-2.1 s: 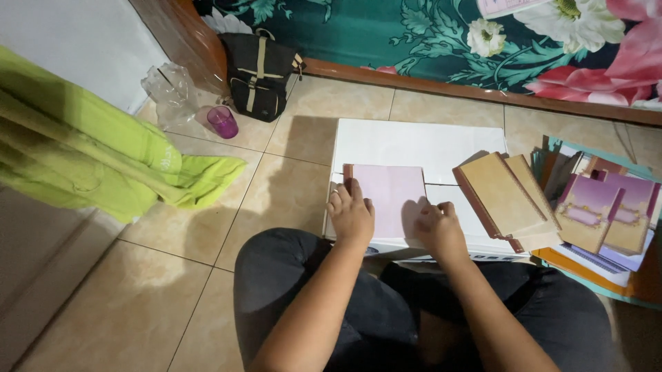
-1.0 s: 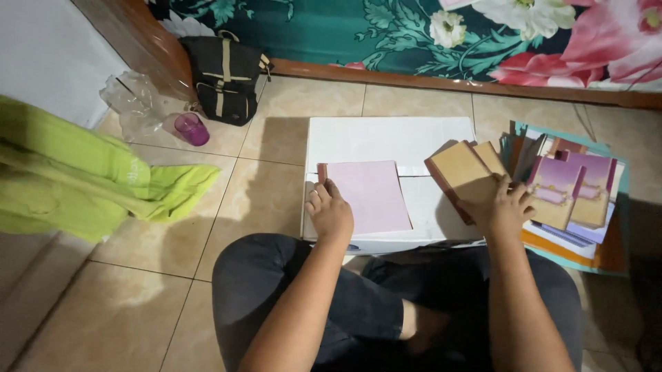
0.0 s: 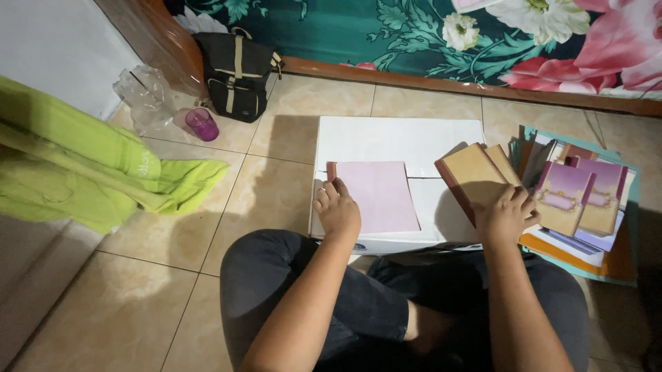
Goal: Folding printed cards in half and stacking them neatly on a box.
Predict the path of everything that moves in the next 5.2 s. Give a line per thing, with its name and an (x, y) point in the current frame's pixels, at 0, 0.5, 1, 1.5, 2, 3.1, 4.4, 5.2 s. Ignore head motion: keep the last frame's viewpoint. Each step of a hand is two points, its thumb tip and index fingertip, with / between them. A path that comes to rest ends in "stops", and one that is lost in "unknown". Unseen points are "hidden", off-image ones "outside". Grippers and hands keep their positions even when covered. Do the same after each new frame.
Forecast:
tan folded card with pink inside: (475, 182) (477, 180) (476, 182) (485, 187) (410, 187) (368, 196) (378, 194) (378, 194)
tan folded card with pink inside: hidden hidden hidden (463, 183) (463, 183) (463, 183) (462, 184) (388, 185)
left hand: (348, 199)/(338, 181) (348, 199)/(336, 180) (347, 200)/(336, 181) (348, 195)/(341, 183) (398, 200)/(393, 212) (339, 192)/(332, 179) (377, 202)/(378, 193) (366, 194)/(364, 195)
right hand: (475, 205)/(510, 187) (475, 204)/(516, 183) (480, 204)/(507, 188) (518, 193)/(520, 194) (449, 196)/(449, 192) (388, 216)/(384, 204) (483, 191)/(487, 191) (414, 206)/(418, 195)

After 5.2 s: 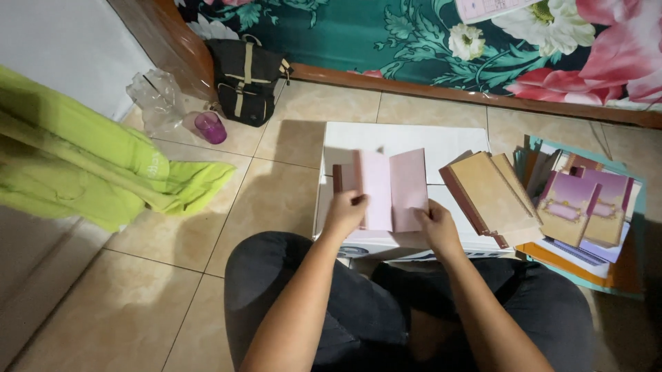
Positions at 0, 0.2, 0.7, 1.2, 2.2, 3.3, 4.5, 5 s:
tan folded card with pink inside: (391, 191) (381, 198) (371, 201) (382, 199) (382, 199) hidden hidden hidden
tan folded card with pink inside: (489, 191) (489, 191) (489, 191) (489, 191) (453, 186) (386, 196) (372, 209) (390, 198)
left hand: (369, 200)/(367, 201) (350, 210)/(333, 191) (352, 208)/(350, 187) (352, 205)/(349, 183) (383, 199)/(378, 187) (350, 198)/(346, 200) (345, 197)/(343, 183) (345, 198)/(345, 185)
right hand: (417, 213)/(421, 202) (411, 218)/(422, 199) (369, 203)/(374, 179) (386, 237)/(379, 216) (482, 200)/(486, 200) (417, 220)/(429, 199) (394, 221)/(389, 221) (476, 213)/(506, 195)

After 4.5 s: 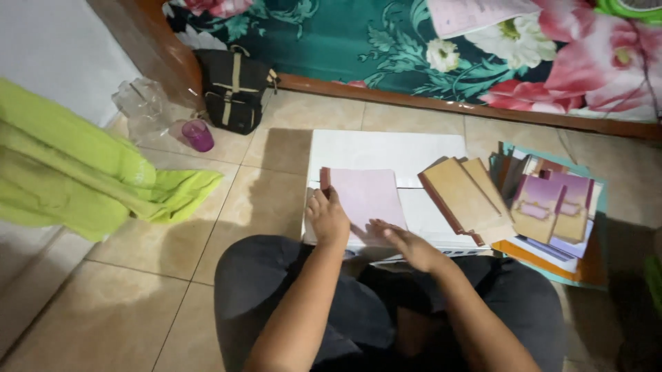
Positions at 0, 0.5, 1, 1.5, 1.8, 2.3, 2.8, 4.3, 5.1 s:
tan folded card with pink inside: (364, 205) (381, 190) (381, 190) (381, 190) (381, 190) (381, 190) hidden hidden hidden
tan folded card with pink inside: (462, 194) (462, 189) (459, 191) (472, 192) (410, 189) (400, 196) (366, 208) (379, 207) (379, 207)
tan folded card with pink inside: hidden hidden hidden hidden (467, 197) (467, 197) (467, 197) (491, 198) (493, 194)
left hand: (334, 203)/(332, 189) (335, 204)/(334, 191) (344, 208)/(340, 194) (345, 205)/(346, 197) (395, 203)/(387, 202) (387, 203)/(380, 227) (336, 213)/(332, 188) unknown
right hand: (383, 223)/(377, 224) (460, 216)/(487, 198) (472, 209)/(484, 194) (497, 202)/(505, 203) (438, 202)/(438, 208) (392, 219)/(407, 223) (399, 228)/(405, 214) (522, 214)/(527, 204) (496, 212)/(534, 198)

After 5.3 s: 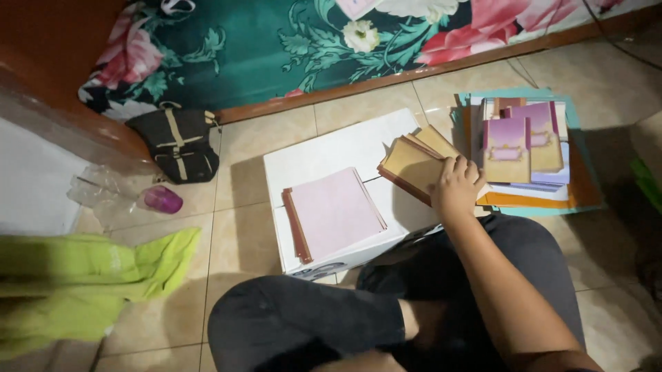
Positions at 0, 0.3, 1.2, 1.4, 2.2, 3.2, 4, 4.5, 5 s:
tan folded card with pink inside: (416, 170) (372, 160) (314, 215) (307, 230) (304, 224) (312, 222) (312, 222) hidden hidden
tan folded card with pink inside: hidden hidden (385, 188) (385, 188) (385, 188) (390, 186) (317, 218) (308, 228) (310, 224)
left hand: outside (385, 329)/(394, 327) (283, 236)/(285, 236) (279, 246)/(272, 240) (292, 246)/(286, 222) (315, 238)/(317, 227) (308, 230)/(309, 230) (291, 242)/(279, 222) (292, 241)/(285, 222)
right hand: (430, 188)/(449, 165) (403, 171)/(406, 163) (357, 228)/(360, 221) (356, 239)/(352, 216) (308, 246)/(300, 220) (415, 183)/(420, 174) (335, 235)/(344, 218) (342, 235)/(342, 220) (299, 229)/(297, 204)

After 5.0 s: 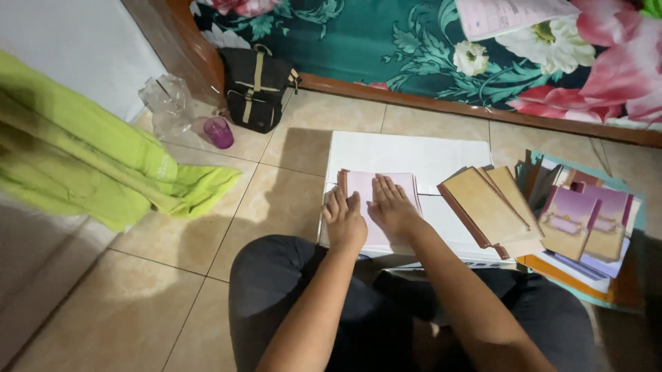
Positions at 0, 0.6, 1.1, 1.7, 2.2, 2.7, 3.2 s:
tan folded card with pink inside: (485, 206) (484, 202) (487, 204) (417, 195) (381, 209) (382, 208) (387, 208)
left hand: (356, 214)/(356, 194) (361, 213)/(359, 196) (367, 213)/(371, 201) (400, 203)/(373, 188) (357, 215)/(357, 194) (358, 215)/(359, 193) (368, 216)/(375, 196)
right hand: (371, 207)/(376, 184) (472, 225)/(509, 198) (516, 211)/(520, 215) (468, 205)/(461, 206) (409, 226)/(409, 216) (379, 222)/(377, 198) (502, 225)/(518, 203)

